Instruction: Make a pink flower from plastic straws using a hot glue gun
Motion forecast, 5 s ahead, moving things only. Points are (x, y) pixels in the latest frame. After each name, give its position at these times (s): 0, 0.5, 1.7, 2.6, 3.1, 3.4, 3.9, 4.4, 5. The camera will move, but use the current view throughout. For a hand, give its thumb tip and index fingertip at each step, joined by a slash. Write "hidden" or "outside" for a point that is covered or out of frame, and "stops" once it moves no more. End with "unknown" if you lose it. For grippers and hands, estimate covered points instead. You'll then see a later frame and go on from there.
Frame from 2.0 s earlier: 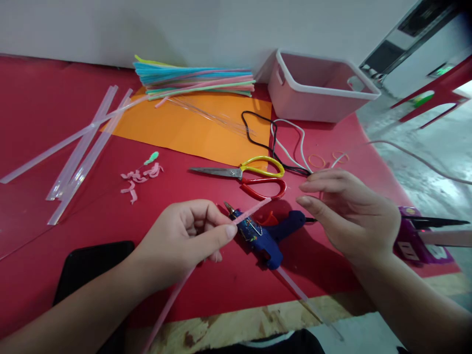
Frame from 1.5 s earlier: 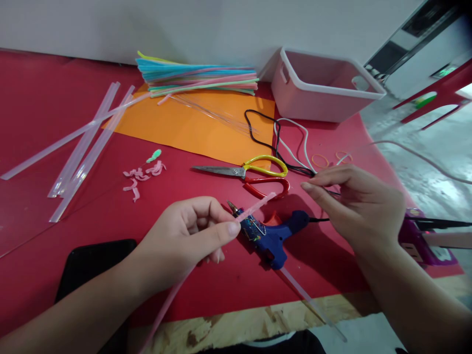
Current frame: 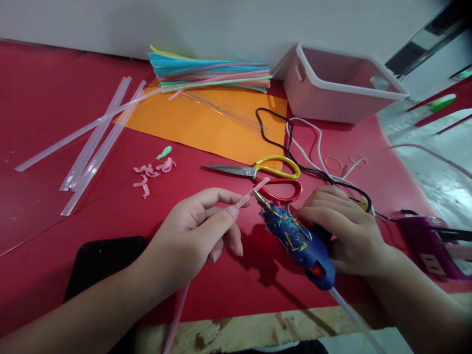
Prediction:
pink plastic straw: (193, 262) (201, 255) (207, 283) (218, 293) (217, 268) (226, 148) (226, 123) stops
blue hot glue gun: (302, 246) (281, 237) (290, 258) (290, 258) (290, 258) (290, 258) (290, 258) (282, 252) (417, 244)
green fuzzy bud on thin stem: (165, 152) (165, 152) (165, 152) (165, 152) (165, 152) (163, 152) (160, 152) (158, 134) (189, 136)
left hand: (240, 205)/(244, 210) (238, 200)/(236, 207) (270, 243)/(270, 239) (276, 251)/(264, 262) (270, 225)/(257, 240) (127, 111)/(165, 124) (168, 163)/(158, 168) (156, 142)/(149, 128) (190, 156)/(184, 172)
right hand: (297, 235)/(293, 221) (309, 237)/(282, 220) (304, 239)/(307, 244) (291, 234)/(287, 236) (312, 191)/(307, 189) (330, 148)/(323, 152) (299, 157)/(294, 140) (316, 244)/(277, 228) (334, 220)/(337, 208)

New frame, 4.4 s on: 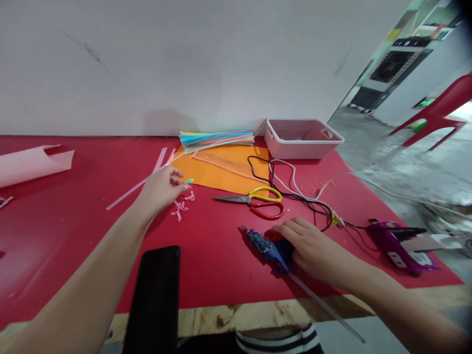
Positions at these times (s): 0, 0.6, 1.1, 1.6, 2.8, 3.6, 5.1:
blue hot glue gun: (274, 252) (320, 225) (287, 217) (280, 228) (283, 231) (285, 230) (284, 234)
green fuzzy bud on thin stem: (190, 181) (212, 184) (227, 210) (235, 219) stops
left hand: (190, 186)/(185, 178) (214, 193)/(211, 200) (228, 209)/(225, 221) (233, 223)/(232, 231) (236, 225)/(232, 229) (235, 222)/(235, 231) (233, 219)/(238, 233)
right hand: (300, 247)/(271, 238) (297, 223)/(295, 215) (271, 221)/(269, 219) (270, 234)/(269, 231) (273, 236)/(273, 233) (275, 235)/(272, 231) (277, 234)/(276, 233)

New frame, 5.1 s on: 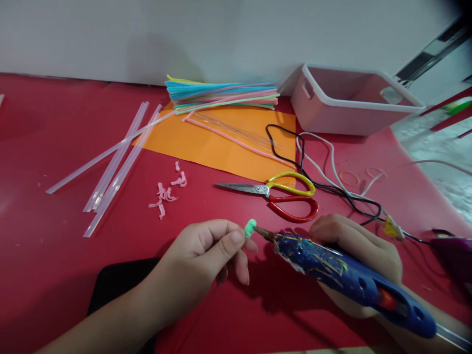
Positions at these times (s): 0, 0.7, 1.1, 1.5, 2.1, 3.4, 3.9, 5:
blue hot glue gun: (348, 275) (350, 280) (353, 278) (355, 281) (356, 284) (350, 283) (350, 281) (347, 276)
green fuzzy bud on thin stem: (250, 227) (251, 227) (251, 229) (253, 232) (252, 238) (248, 238) (248, 235) (246, 231)
left hand: (246, 230)/(253, 257) (249, 232)/(252, 254) (251, 238)/(251, 258) (255, 247)/(244, 255) (258, 247)/(244, 253) (242, 245)/(229, 263) (245, 244)/(233, 261) (246, 241)/(240, 255)
right hand: (315, 256)/(316, 256) (317, 254)/(314, 250) (318, 256)/(320, 254) (320, 258)/(323, 260) (321, 254)/(324, 261) (324, 260)/(326, 264) (319, 260)/(318, 256) (314, 252)/(312, 249)

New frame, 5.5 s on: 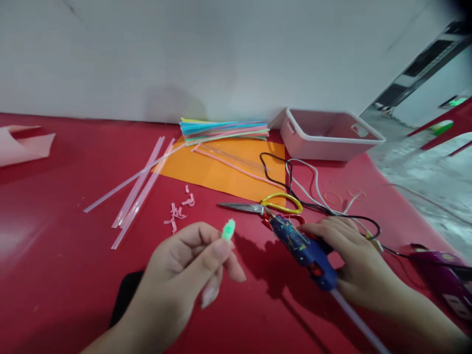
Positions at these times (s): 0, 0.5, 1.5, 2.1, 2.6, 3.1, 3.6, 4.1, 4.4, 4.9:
blue hot glue gun: (306, 253) (346, 267) (352, 269) stops
green fuzzy bud on thin stem: (229, 230) (198, 222) (153, 210) stops
pink plastic straw: hidden hidden hidden (245, 91) (239, 259) (204, 324) (190, 325) (186, 308) (185, 305) (186, 314)
scissors with red and yellow handles: (262, 209) (262, 209) (262, 209) (262, 209) (262, 209) (262, 209) (263, 211) (257, 197) (278, 213) (286, 284)
right hand: (320, 255)/(302, 235) (362, 252)/(326, 241) (233, 137)/(233, 129) (259, 91)/(259, 88) (261, 246)/(254, 247) (279, 261)/(269, 262) (278, 211)/(272, 209) (277, 204)/(278, 192) (291, 244)/(300, 240) (288, 287)/(304, 337)

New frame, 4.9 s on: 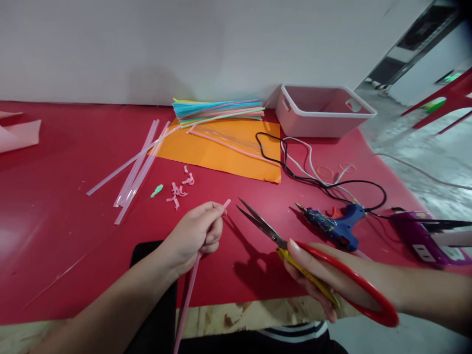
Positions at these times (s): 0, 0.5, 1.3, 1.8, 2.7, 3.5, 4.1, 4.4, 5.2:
pink plastic straw: (195, 269) (199, 274) (197, 277) (195, 279) (196, 279) (197, 279) (202, 276) (199, 281) (197, 283)
scissors with red and yellow handles: (280, 242) (275, 248) (273, 249) (277, 249) (268, 242) (266, 240) (268, 233) (266, 239) (265, 237)
left hand: (223, 206)/(215, 222) (230, 212)/(227, 223) (231, 212)/(222, 225) (231, 220)/(225, 230) (232, 221)/(231, 232) (233, 218)/(231, 228) (229, 216)/(229, 221) (233, 216)/(228, 226) (234, 220)/(231, 228)
right hand: (282, 242)/(296, 281) (269, 267)/(299, 285) (266, 265)/(298, 283) (268, 268)/(305, 282) (260, 249)/(294, 278) (258, 244)/(294, 272) (263, 236)/(289, 269) (257, 253)/(283, 278) (257, 247)/(294, 270)

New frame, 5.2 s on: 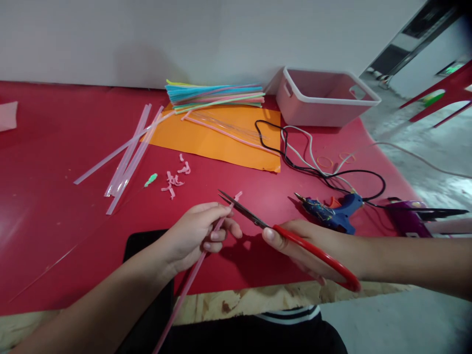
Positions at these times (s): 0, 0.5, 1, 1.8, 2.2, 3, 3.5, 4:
scissors with red and yellow handles: (264, 226) (266, 216) (261, 221) (264, 227) (268, 219) (265, 223) (264, 224) (265, 217)
right hand: (255, 237)/(292, 258) (264, 220)/(287, 254) (254, 234)/(285, 256) (256, 228)/(298, 263) (264, 225)/(279, 256) (259, 240)/(276, 261) (255, 231)/(297, 260) (262, 228)/(294, 255)

